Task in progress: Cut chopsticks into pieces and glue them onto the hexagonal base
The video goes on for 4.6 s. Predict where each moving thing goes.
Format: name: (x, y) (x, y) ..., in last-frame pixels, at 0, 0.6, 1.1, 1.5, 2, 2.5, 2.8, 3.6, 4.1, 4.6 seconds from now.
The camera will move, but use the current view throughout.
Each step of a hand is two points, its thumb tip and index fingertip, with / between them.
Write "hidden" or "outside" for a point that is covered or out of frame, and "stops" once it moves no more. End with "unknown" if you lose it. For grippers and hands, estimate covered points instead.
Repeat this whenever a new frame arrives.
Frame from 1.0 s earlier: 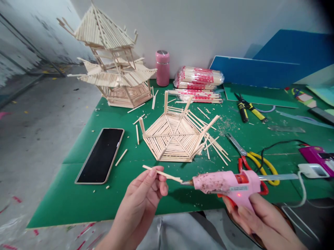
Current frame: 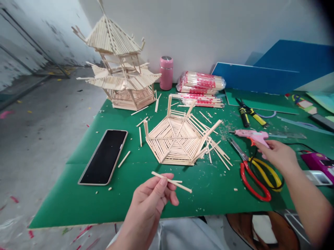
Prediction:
short wooden chopstick piece: (172, 182) (180, 185) (200, 121) (178, 132) hidden hidden hidden (173, 161) (173, 158) (175, 158)
left hand: (169, 178)/(175, 177) (189, 186)/(191, 204) (174, 204)/(176, 210) (159, 167)/(158, 157) (164, 165)/(164, 158) (164, 164)/(164, 160) (163, 162)/(165, 160) stops
right hand: (256, 141)/(262, 145) (192, 192)/(196, 199) (202, 130)/(203, 132) (179, 138)/(181, 141) (179, 152)/(184, 153) (180, 156)/(182, 156) (179, 157)/(182, 157) (178, 160)/(182, 161) (179, 161)/(182, 160) (180, 160)/(184, 159)

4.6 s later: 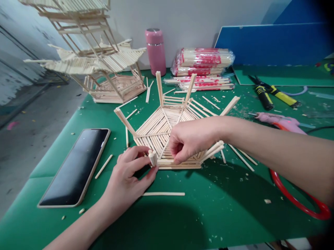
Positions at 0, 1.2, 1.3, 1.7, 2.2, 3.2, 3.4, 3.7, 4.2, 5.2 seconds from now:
left hand: (155, 166)/(157, 167) (151, 165)/(158, 163) (151, 165)/(158, 163) (150, 166)/(157, 163) (153, 166)/(157, 161) (154, 166)/(157, 159) (153, 166)/(158, 160) (152, 166)/(158, 162) (151, 167)/(156, 164) (148, 165)/(155, 161)
right hand: (178, 164)/(184, 162) (178, 158)/(182, 162) (178, 158)/(182, 161) (177, 159)/(175, 161) unknown

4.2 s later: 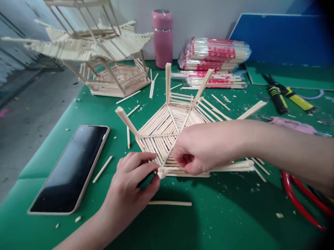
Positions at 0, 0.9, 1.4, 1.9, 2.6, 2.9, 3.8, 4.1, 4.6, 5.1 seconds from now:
short wooden chopstick piece: (180, 169) (176, 169) (175, 169) (174, 170) (175, 168) (175, 168) (222, 90) hidden hidden (272, 239)
left hand: (156, 172)/(162, 171) (152, 171)/(161, 166) (152, 172)/(160, 166) (153, 173)/(161, 164) (156, 173)/(161, 163) (156, 171)/(162, 164) (148, 182)/(146, 158) unknown
right hand: (192, 168)/(195, 173) (190, 176)/(193, 178) unknown

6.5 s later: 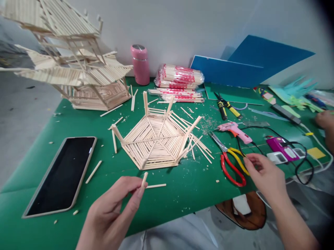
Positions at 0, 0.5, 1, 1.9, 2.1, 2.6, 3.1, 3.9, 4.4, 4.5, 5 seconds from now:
short wooden chopstick piece: (144, 182) (153, 189) (160, 192) (154, 202) (150, 203) (147, 204) (149, 206) (153, 204) (154, 203) (154, 204) (152, 206)
scissors with red and yellow handles: (230, 157) (232, 161) (217, 209) (190, 217) (186, 215) hidden hidden (181, 222) (182, 219) (182, 219) (182, 223)
left hand: (146, 193)/(148, 189) (153, 195)/(158, 205) (158, 198)/(164, 204) (149, 210)/(157, 211) (146, 209)/(153, 210) (143, 211)/(150, 213) (145, 212)/(152, 213) (147, 214)/(155, 212) (147, 216)/(155, 216) (147, 216)/(155, 215) (146, 218)/(154, 219)
right hand: (243, 161)/(244, 157) (243, 167)/(241, 163) (216, 228)/(211, 191) (208, 233)/(193, 194) (206, 232)/(191, 196) unknown

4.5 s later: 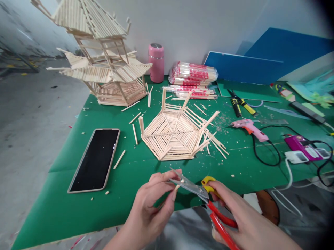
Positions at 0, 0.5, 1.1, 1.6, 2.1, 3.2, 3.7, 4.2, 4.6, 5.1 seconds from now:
short wooden chopstick piece: (178, 186) (177, 188) (178, 188) (179, 191) (185, 193) (190, 197) (190, 199) (191, 203) (192, 199) (192, 208)
scissors with red and yellow handles: (208, 199) (208, 201) (208, 201) (210, 207) (216, 215) (217, 214) (216, 216) (216, 219) stops
left hand: (173, 196)/(181, 195) (172, 198)/(181, 197) (173, 196)/(181, 197) (174, 198)/(184, 200) (179, 201)/(188, 206) (187, 205)/(190, 217) (186, 206)/(188, 219) (186, 210)/(189, 226) (187, 206)/(188, 226) (197, 217)/(192, 237)
right hand: (218, 224)/(205, 188) (214, 224)/(205, 197) (214, 225)/(205, 200) (216, 229)/(208, 213) (221, 237)/(214, 223) (221, 238)/(212, 215) (217, 237)/(209, 215) (222, 242)/(211, 221) (219, 242)/(209, 220) (220, 239)/(214, 217)

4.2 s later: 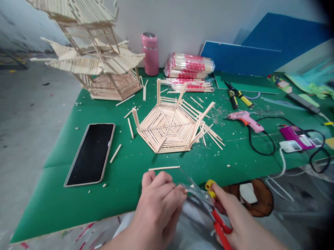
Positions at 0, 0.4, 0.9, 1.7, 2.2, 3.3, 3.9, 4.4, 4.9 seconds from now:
short wooden chopstick piece: (185, 191) (187, 188) (186, 195) (183, 192) (171, 208) (169, 207) (177, 197) (183, 190) (180, 171)
scissors with red and yellow handles: (211, 205) (212, 204) (212, 205) (211, 198) (211, 205) (210, 207) (210, 200) (211, 202) (246, 163)
left hand: (180, 197)/(183, 212) (182, 194)/(183, 212) (190, 203)/(186, 221) (189, 195)/(180, 217) (188, 203)/(186, 221) (186, 202)/(180, 221) unknown
right hand: (216, 225)/(206, 207) (213, 226)/(204, 207) (214, 223)/(209, 203) (210, 218)/(208, 181) (216, 227)/(210, 211) (218, 228)/(213, 213) (211, 218)/(206, 198) (213, 220)/(209, 210) (234, 168)/(237, 164)

